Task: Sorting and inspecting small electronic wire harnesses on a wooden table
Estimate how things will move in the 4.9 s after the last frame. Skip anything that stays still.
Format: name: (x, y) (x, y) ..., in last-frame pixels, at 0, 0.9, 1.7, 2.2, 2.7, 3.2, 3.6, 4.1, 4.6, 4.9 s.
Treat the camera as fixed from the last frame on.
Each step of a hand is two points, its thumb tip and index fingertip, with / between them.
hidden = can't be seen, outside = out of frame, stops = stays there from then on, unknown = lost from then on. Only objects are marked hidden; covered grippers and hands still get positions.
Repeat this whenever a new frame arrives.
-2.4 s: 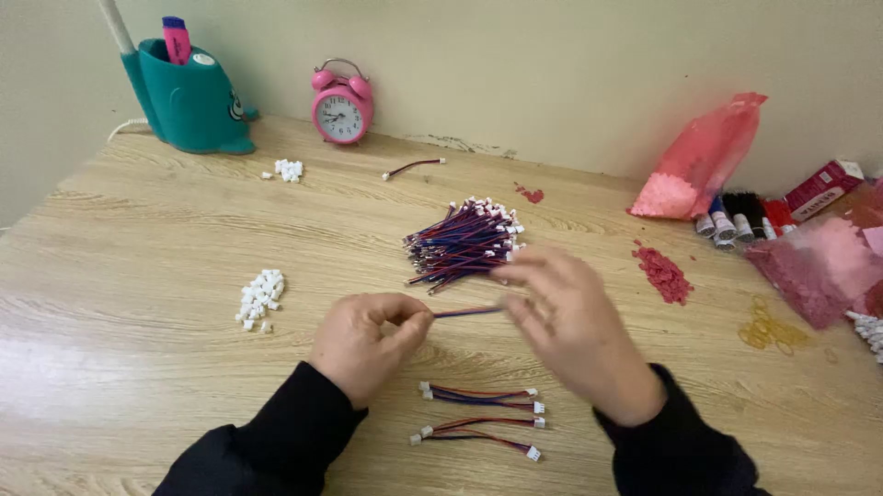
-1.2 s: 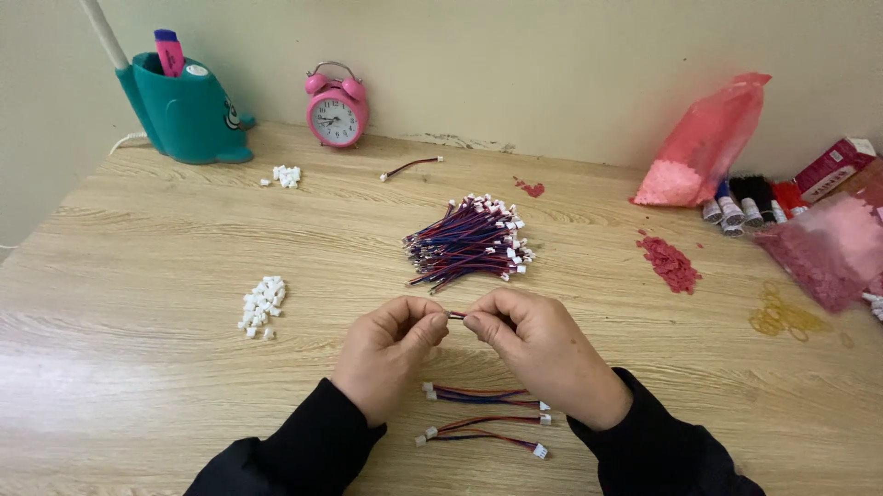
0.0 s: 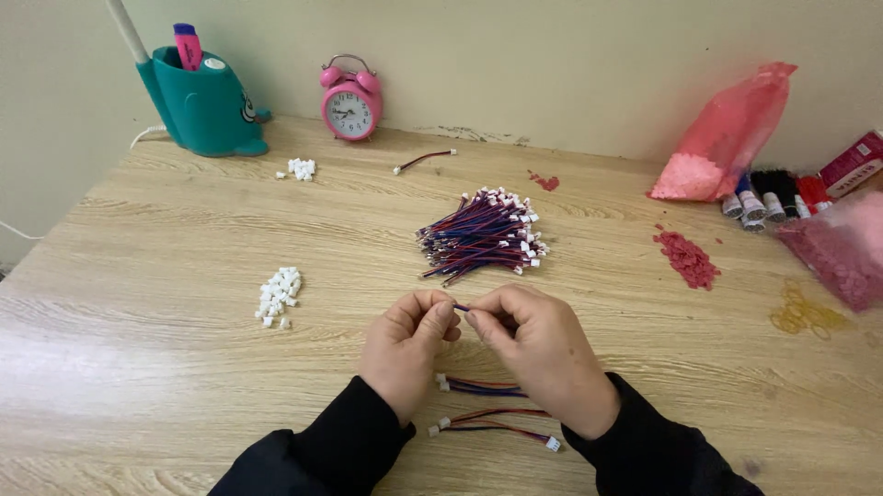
multicolored wire harness: (476, 313) (483, 315) (495, 335) (507, 325) stops
small white connector housing: hidden hidden (292, 310) (378, 314) (457, 315) (458, 323) stops
left hand: (449, 306)/(453, 309) (452, 308)/(454, 308) (285, 323)/(290, 314) (376, 314)/(374, 314) (450, 315)/(462, 307) (455, 323)/(465, 323) (444, 320)/(456, 306) (447, 324)/(454, 314) stops
right hand: (472, 315)/(468, 318) (479, 321)/(466, 309) (472, 329)/(468, 338) (485, 321)/(487, 334) (488, 324)/(491, 337) (480, 325)/(482, 338) (481, 323)/(485, 340) stops

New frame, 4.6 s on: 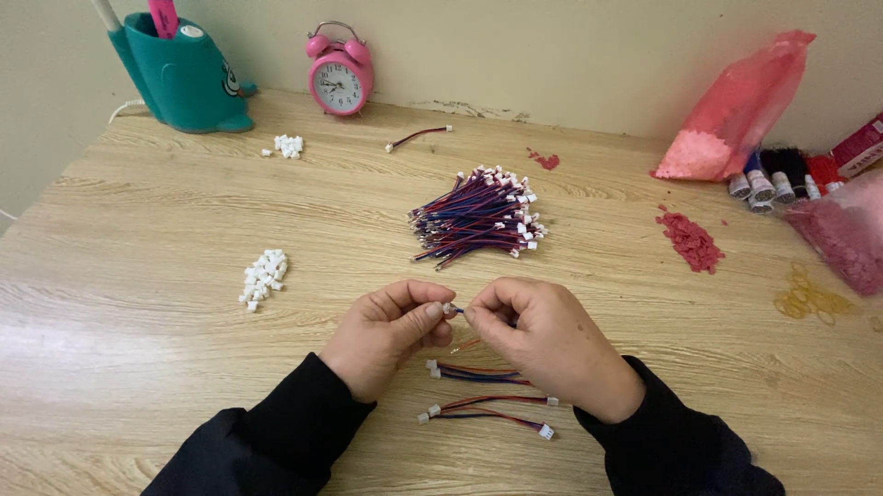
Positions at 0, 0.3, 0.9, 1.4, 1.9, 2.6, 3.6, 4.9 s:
multicolored wire harness: (497, 317) (497, 316) (497, 322) (490, 314) (482, 303) (484, 303) (478, 309) (507, 366)
left hand: (438, 309)/(446, 299) (441, 312)/(449, 300) (447, 315)/(453, 308) (433, 301)/(439, 292) (430, 298)/(436, 288) (435, 304)/(441, 293) (440, 306)/(443, 297) (452, 350)/(465, 354)
right hand: (472, 315)/(478, 332) (476, 316)/(481, 330) (472, 314)/(476, 331) (457, 317)/(448, 311) (458, 322)/(460, 308) (465, 307)/(470, 308) (459, 309)/(469, 315) (499, 223)/(494, 215)

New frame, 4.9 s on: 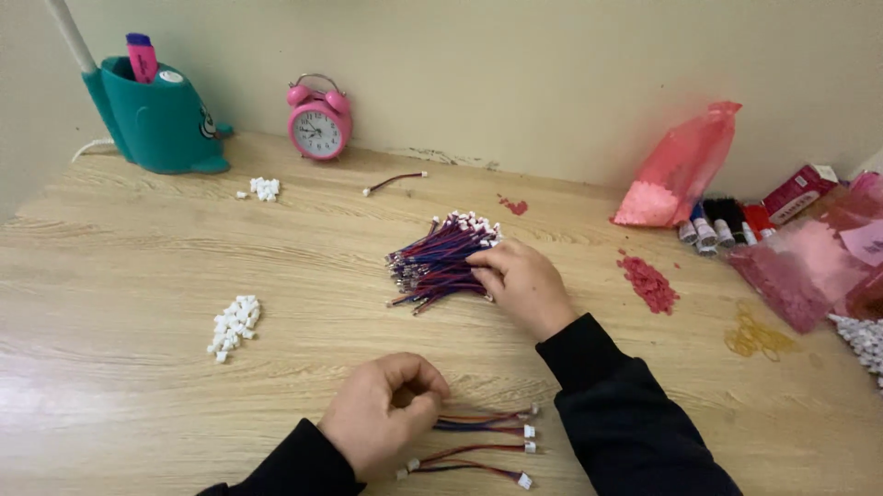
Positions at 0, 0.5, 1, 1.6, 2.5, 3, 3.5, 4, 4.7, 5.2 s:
multicolored wire harness: (486, 416) (473, 433) stops
multicolored wire harness: hidden (462, 292) (457, 362) (455, 363) (458, 370) (468, 357) (473, 351) (485, 379) (486, 375) (483, 385)
small white connector housing: hidden hidden hidden hidden hidden hidden hidden hidden (233, 345) (301, 354)
left hand: (431, 399)/(443, 403) (426, 361)/(429, 345) (483, 352)/(484, 350) (477, 365)/(474, 368) (454, 365)/(447, 384) (444, 357)/(444, 359) (439, 352)/(443, 354) (404, 378)/(396, 345) (232, 351)/(230, 351) (246, 358)/(243, 355)
right hand: (474, 269)/(470, 261) (489, 282)/(491, 271) (495, 348)/(498, 345) (478, 364)/(478, 357) (461, 369)/(467, 383) (474, 356)/(481, 376) (473, 350)/(467, 357) (460, 378)/(455, 384) (458, 376)/(455, 380) (453, 380)/(461, 391)

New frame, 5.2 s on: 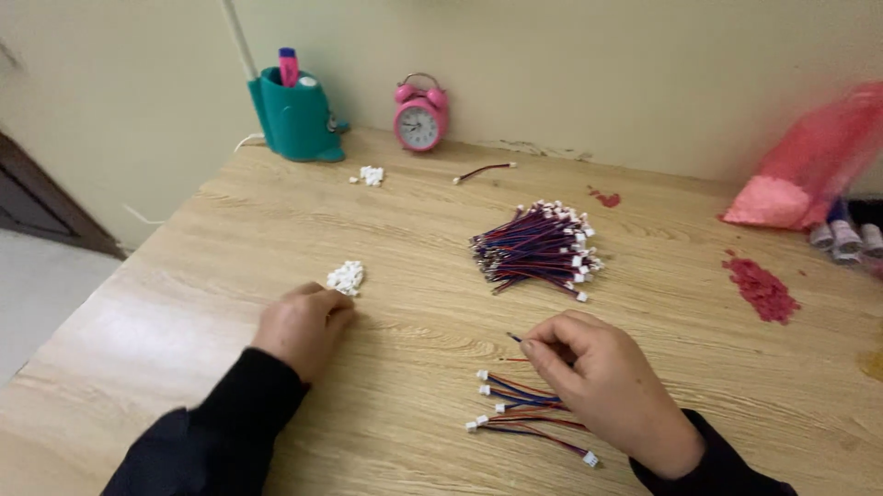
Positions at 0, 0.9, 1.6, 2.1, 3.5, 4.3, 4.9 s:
small white connector housing: (393, 312) (514, 340) (500, 328) (505, 333) (517, 343) (510, 338) (512, 336)
left hand: (352, 310)/(350, 309) (510, 340)/(514, 340) (489, 324)/(501, 321) (494, 327)/(507, 326) (507, 342)/(508, 338) (499, 334)/(504, 336) (503, 334)/(508, 341)

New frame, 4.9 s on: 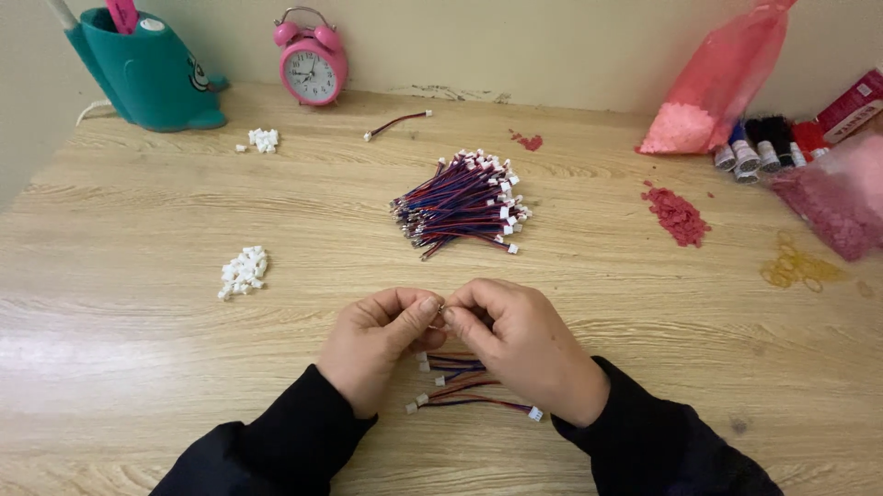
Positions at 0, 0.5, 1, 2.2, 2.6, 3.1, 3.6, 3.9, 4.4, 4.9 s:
multicolored wire harness: (480, 316) (469, 308) (465, 304) (467, 305) (468, 311) (485, 332) (476, 360) stops
multicolored wire harness: (468, 237) (468, 237) (468, 237) (468, 237) (468, 237) (468, 237) (469, 240) (490, 239) (481, 276) (435, 304)
small white connector housing: (440, 307) (424, 298) (422, 299) (427, 303) (431, 305) (427, 321) (423, 337) (421, 346) stops
left hand: (432, 305)/(440, 310) (415, 295)/(415, 282) (414, 296)/(415, 277) (420, 299)/(419, 279) (423, 303)/(421, 284) (435, 314)/(447, 304) (444, 326)/(448, 326) (430, 292)/(426, 258) (467, 302)/(461, 248) (460, 307)/(473, 296)
right hand: (449, 314)/(453, 326) (442, 311)/(448, 317) (439, 311)/(447, 311) (452, 297)/(459, 312) (444, 302)/(453, 319) (518, 245)/(515, 241) (511, 254)/(513, 252) (543, 244)/(540, 233) (528, 277)/(521, 249) (475, 303)/(468, 276)

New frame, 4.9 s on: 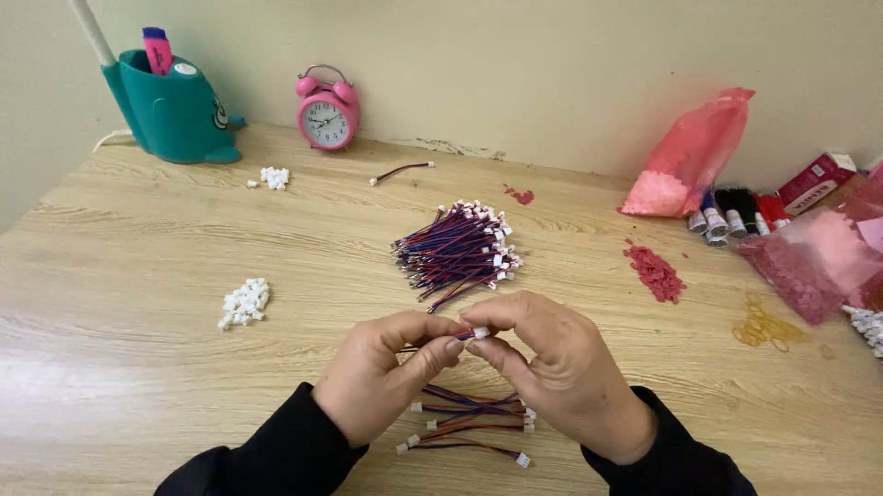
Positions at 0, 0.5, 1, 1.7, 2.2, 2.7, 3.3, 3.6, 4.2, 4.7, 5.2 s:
multicolored wire harness: (435, 343) (427, 348) (468, 318) (464, 336) (461, 333) (467, 338) (472, 334) (476, 348) (479, 354) (477, 355) (483, 360)
small white connector housing: hidden hidden hidden hidden hidden hidden hidden hidden hidden (253, 320) (410, 308)
left hand: (457, 347)/(469, 337) (455, 347)/(454, 357) (418, 330)/(417, 346) (436, 341)/(439, 333) (433, 331)/(436, 338) (434, 332)/(438, 346) (438, 338)/(441, 336) (440, 341)/(441, 344) (244, 321)/(246, 312) (256, 326)/(244, 326) (407, 318)/(406, 299)
right hand: (473, 344)/(468, 318) (466, 340)/(458, 312) (520, 299)/(513, 275) (459, 335)/(466, 355) (458, 334)/(449, 337) (454, 340)/(457, 348) (461, 336)/(457, 325) (468, 343)/(468, 348) (458, 352)/(456, 355) (453, 355)/(453, 360) (454, 353)/(459, 367)

